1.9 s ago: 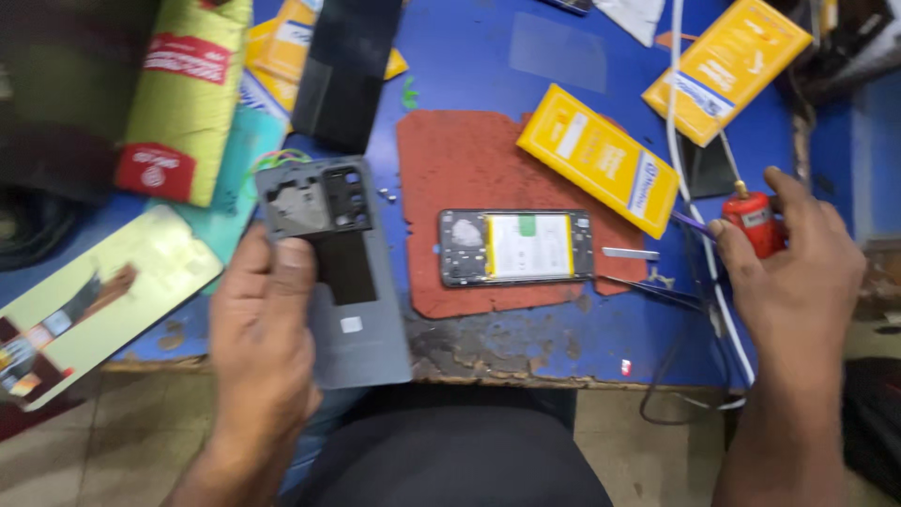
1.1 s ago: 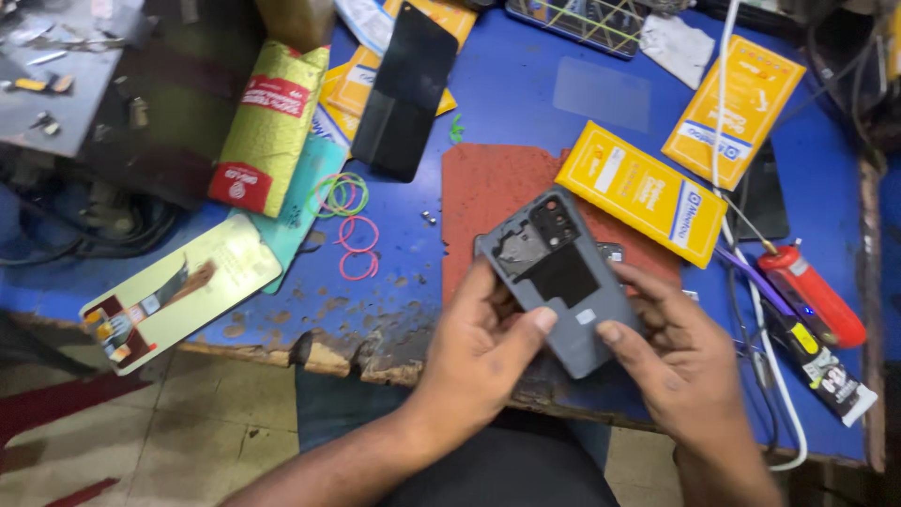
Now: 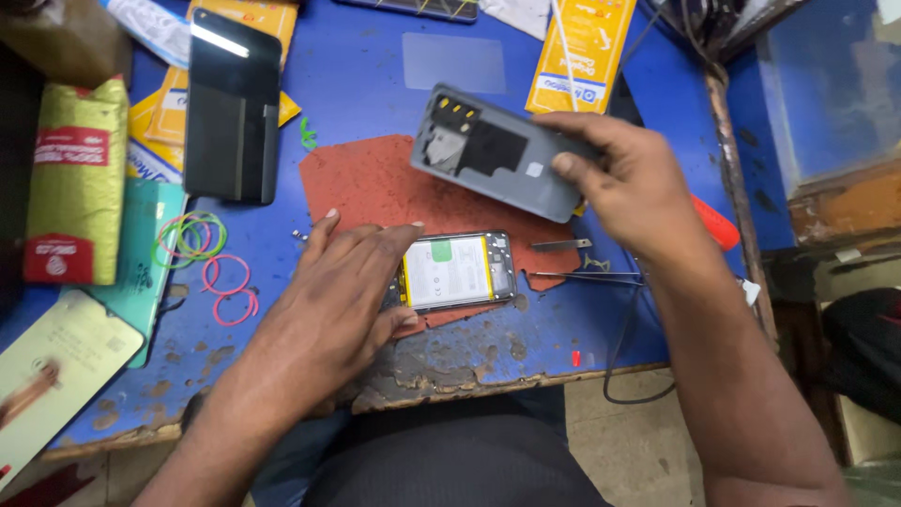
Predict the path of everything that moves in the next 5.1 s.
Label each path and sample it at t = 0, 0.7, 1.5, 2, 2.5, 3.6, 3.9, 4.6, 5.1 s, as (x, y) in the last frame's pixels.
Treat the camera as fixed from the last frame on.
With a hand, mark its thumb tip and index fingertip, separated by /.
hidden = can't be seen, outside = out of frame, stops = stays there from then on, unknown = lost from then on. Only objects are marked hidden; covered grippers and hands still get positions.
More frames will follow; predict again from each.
grey-blue phone back cover: (500, 155) (490, 182) stops
black and white glue tube: (706, 280) (706, 280) (536, 398) (448, 399) (454, 389) (453, 264) (452, 258) (440, 234) (439, 230)
left hand: (414, 323)/(414, 227) (233, 324)/(249, 311) (468, 458)/(456, 390) (399, 445)/(371, 398) (376, 455)/(337, 385) (255, 329)/(242, 320) (258, 328)/(245, 318) stops
right hand: (551, 161)/(539, 121) (706, 287)/(742, 234) (534, 407)/(530, 356) (479, 423)/(441, 369) (454, 406)/(441, 357) (434, 264)/(427, 244) (434, 255)/(432, 239) (407, 226)/(415, 210) (407, 220)/(415, 207)

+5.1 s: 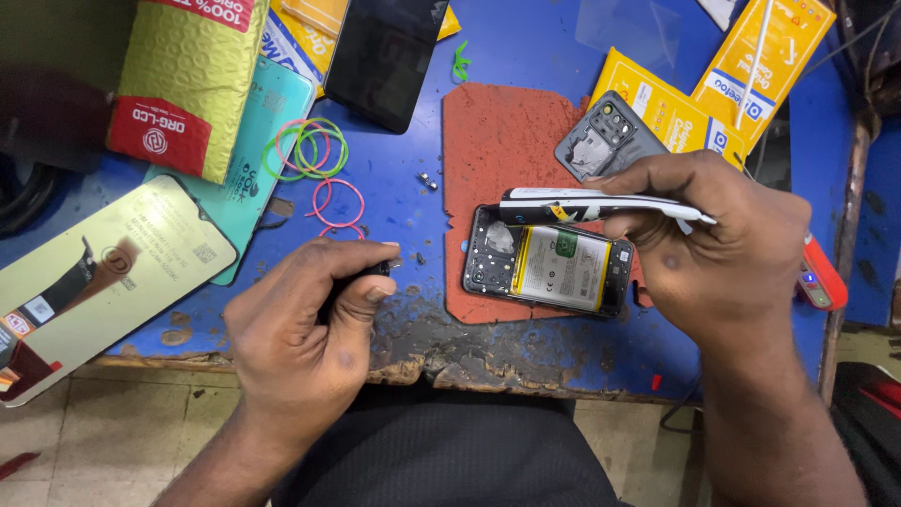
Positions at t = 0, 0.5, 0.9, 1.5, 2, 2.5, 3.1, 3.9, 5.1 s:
black and white glue tube: (602, 210) (614, 210) (617, 210) (640, 215) (661, 222) (683, 229) (707, 240) (737, 256) (757, 286)
left hand: (394, 269)/(383, 254) (392, 269)/(383, 252) (392, 268)/(382, 251) (389, 262)/(378, 248) (392, 261)/(378, 246) (393, 258)/(379, 243) (389, 255)/(380, 238) (391, 256)/(376, 237) (387, 244)/(369, 235)
right hand: (600, 193)/(626, 184) (608, 192)/(633, 187) (618, 194)/(637, 188) (635, 199)/(663, 193) (673, 199)/(686, 194) (690, 209)/(704, 202) (708, 220)/(728, 219) (734, 240)/(762, 237) (757, 269)/(785, 266)

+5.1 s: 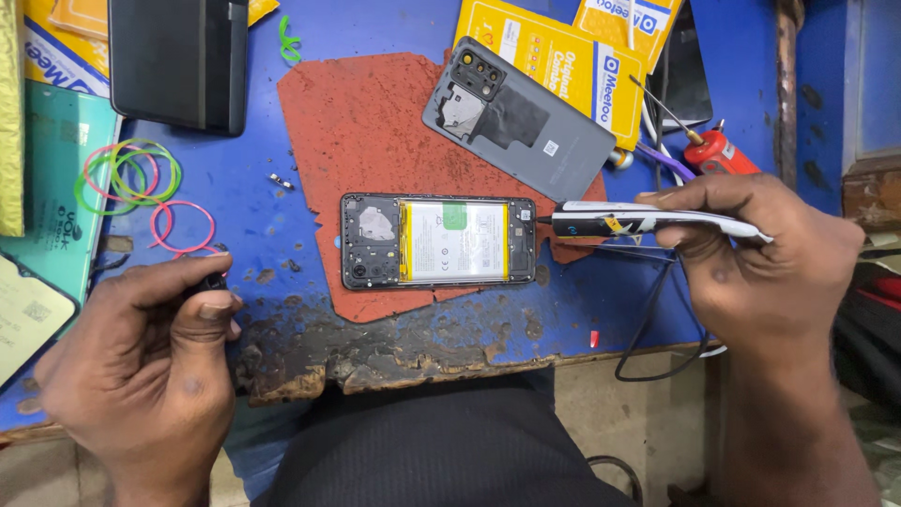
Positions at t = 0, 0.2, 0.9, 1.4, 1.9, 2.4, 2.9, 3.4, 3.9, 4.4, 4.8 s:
black and white glue tube: (657, 221) (659, 231) (653, 263) (656, 282) (637, 286) (603, 286) (570, 288) (540, 286) (512, 283) (484, 285) (466, 283)
small black glue cap with pin: (211, 283) (212, 281) (211, 277) (212, 278) (211, 281) (208, 289) (211, 293) (208, 299) (208, 301) (208, 307) (208, 313)
left hand: (222, 269)/(203, 262) (225, 270)/(203, 260) (223, 267)/(204, 266) (224, 269)/(205, 268) (225, 270)/(203, 260) (221, 277)/(206, 267) (224, 283)/(207, 274) (223, 290)/(210, 276) (227, 293)/(209, 280) (228, 303)/(212, 289) (228, 308)/(210, 294)
right hand: (655, 202)/(682, 193) (659, 210)/(681, 201) (650, 251)/(677, 234) (649, 273)/(679, 255) (628, 275)/(657, 262) (600, 275)/(626, 260) (572, 276)/(587, 266) (570, 278)/(561, 264) (527, 270)/(526, 256) (493, 271)/(496, 256) (481, 267)/(476, 255)

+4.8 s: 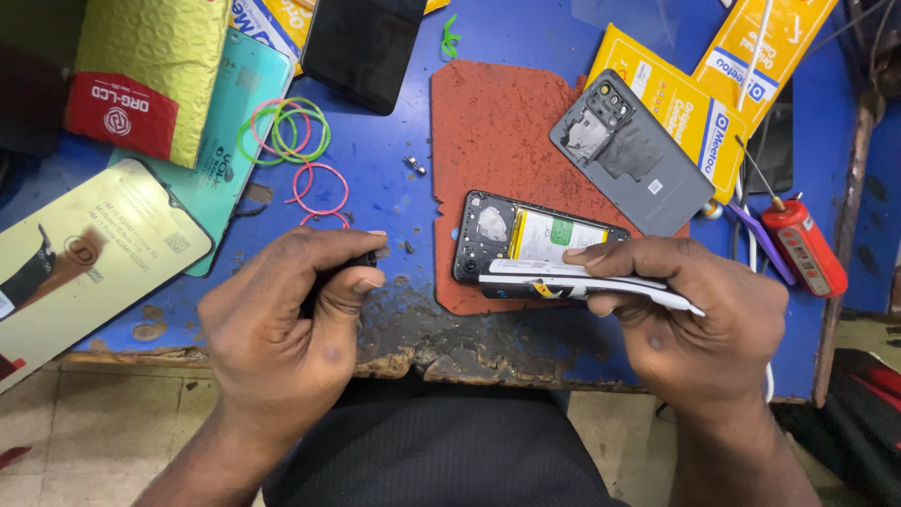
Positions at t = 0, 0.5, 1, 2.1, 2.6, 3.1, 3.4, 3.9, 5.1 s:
black and white glue tube: (588, 284) (587, 269) (588, 262) (598, 199) (611, 187) (666, 256) (624, 280) (628, 294) (745, 238)
small black glue cap with pin: (362, 261) (366, 266) (370, 271) hidden (370, 263) (445, 244) (515, 246) (525, 255) (750, 153)
left hand: (382, 259)/(367, 243) (379, 260)/(368, 245) (381, 262)/(368, 244) (370, 260)/(375, 229) (367, 260)/(356, 235) (448, 277)/(450, 254) (525, 320)/(524, 290) (537, 333)/(535, 315) (436, 272)/(446, 248)
right hand: (601, 273)/(611, 261) (600, 254)/(608, 239) (635, 259)/(613, 235) (590, 180)/(621, 172) (604, 167)/(640, 160) (704, 262)/(701, 218) (662, 278)/(630, 253) (668, 290)/(636, 267) (814, 258)/(847, 251)

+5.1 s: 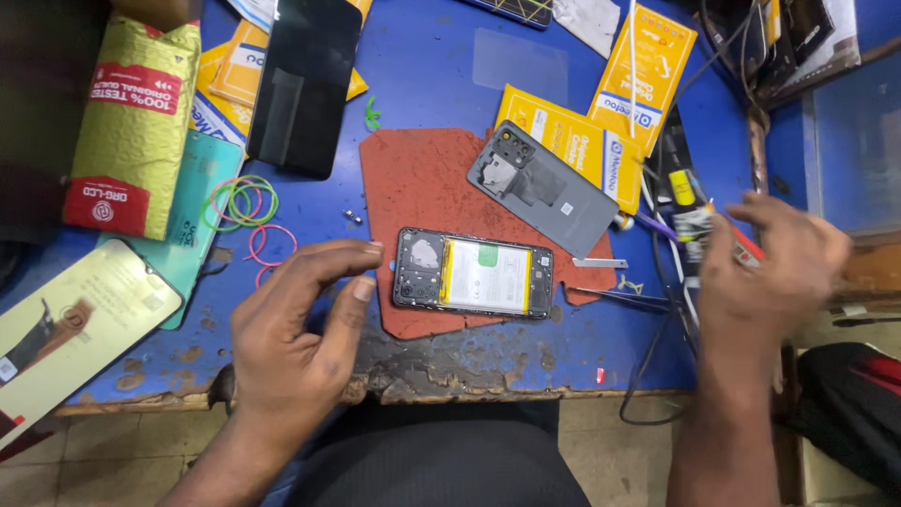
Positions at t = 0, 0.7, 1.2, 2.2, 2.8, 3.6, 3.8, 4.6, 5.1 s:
grey-blue phone back cover: (542, 189) hidden hidden (477, 269) (478, 264) (475, 276) (477, 277) (466, 277) (461, 278)
left hand: (363, 278)/(367, 257) (278, 280)/(300, 281) (304, 278)/(316, 264) (384, 308)/(394, 275) (392, 319)/(402, 282) (381, 327)/(408, 285) (387, 311)/(413, 268) (445, 307)/(441, 273) (458, 305)/(449, 276)
right hand: (715, 231)/(734, 219) (603, 301)/(589, 258) (581, 311)/(547, 243) (481, 319)/(444, 289) (454, 324)/(427, 287) (496, 301)/(484, 269) (514, 315)/(506, 275) (506, 319)/(492, 287) (535, 322)/(533, 296)

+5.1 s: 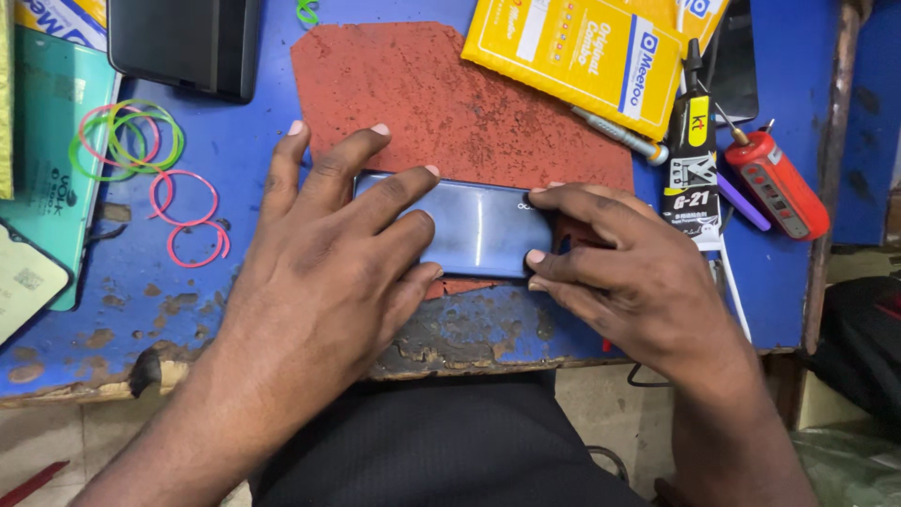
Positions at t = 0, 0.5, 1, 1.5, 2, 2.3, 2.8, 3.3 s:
left hand: (433, 278)/(421, 241) (500, 282)/(505, 237) (501, 287)/(506, 236) (495, 283)/(497, 234) (409, 282)/(387, 219) (385, 288)/(351, 241) (385, 286)/(345, 254) (367, 301)/(352, 313)
right hand: (536, 294)/(535, 264) (532, 292)/(529, 262) (550, 288)/(565, 246) (524, 290)/(531, 249) (484, 296)/(466, 249) (468, 297)/(443, 249) (445, 297)/(429, 248) (439, 294)/(430, 242)

